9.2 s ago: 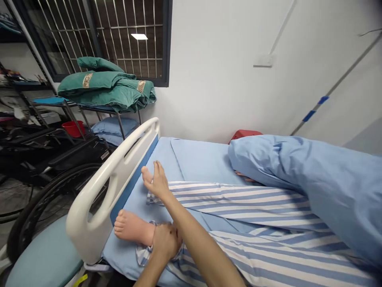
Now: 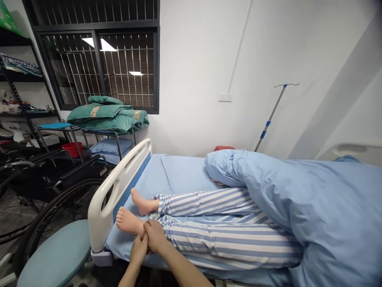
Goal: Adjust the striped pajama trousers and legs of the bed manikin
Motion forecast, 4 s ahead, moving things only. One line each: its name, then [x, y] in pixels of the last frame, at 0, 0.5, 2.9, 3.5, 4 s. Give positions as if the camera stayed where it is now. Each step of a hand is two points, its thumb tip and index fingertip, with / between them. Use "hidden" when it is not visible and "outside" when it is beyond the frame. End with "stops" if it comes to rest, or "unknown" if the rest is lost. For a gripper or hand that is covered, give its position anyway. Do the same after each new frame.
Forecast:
right hand: [145, 234]/[144, 226] [146, 213]/[147, 200] [144, 210]/[148, 200] [145, 209]/[148, 200] [140, 217]/[145, 208]

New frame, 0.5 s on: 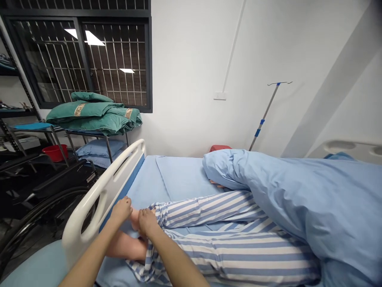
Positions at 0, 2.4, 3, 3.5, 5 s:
left hand: [128, 205]/[129, 203] [130, 199]/[126, 202] [133, 198]/[132, 198] [126, 206]/[124, 200] [113, 231]/[112, 233]
right hand: [139, 230]/[140, 213] [138, 225]/[142, 211] [138, 224]/[142, 212] [132, 238]/[138, 225] [138, 269]/[141, 245]

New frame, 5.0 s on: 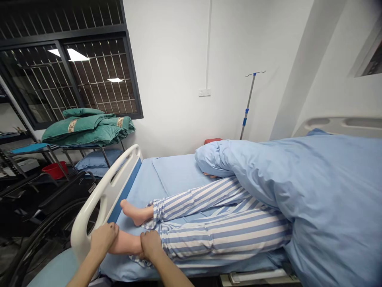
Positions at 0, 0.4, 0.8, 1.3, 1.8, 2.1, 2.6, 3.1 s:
left hand: [115, 228]/[115, 230] [125, 221]/[122, 225] [113, 221]/[113, 227] [112, 228]/[110, 233] [121, 222]/[120, 223] [118, 217]/[114, 222] [113, 230]/[111, 232] [115, 228]/[114, 230]
right hand: [141, 258]/[143, 238] [141, 255]/[143, 237] [141, 256]/[143, 239] [141, 258]/[143, 240] [142, 257]/[143, 240] [141, 257]/[144, 239] [141, 258]/[143, 240] [145, 250]/[146, 238]

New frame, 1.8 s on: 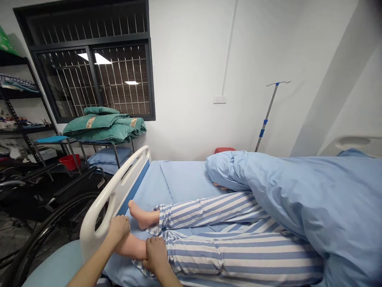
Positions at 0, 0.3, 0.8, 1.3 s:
left hand: [129, 223]/[126, 224] [126, 218]/[122, 222] [121, 231]/[118, 232] [122, 228]/[121, 230]

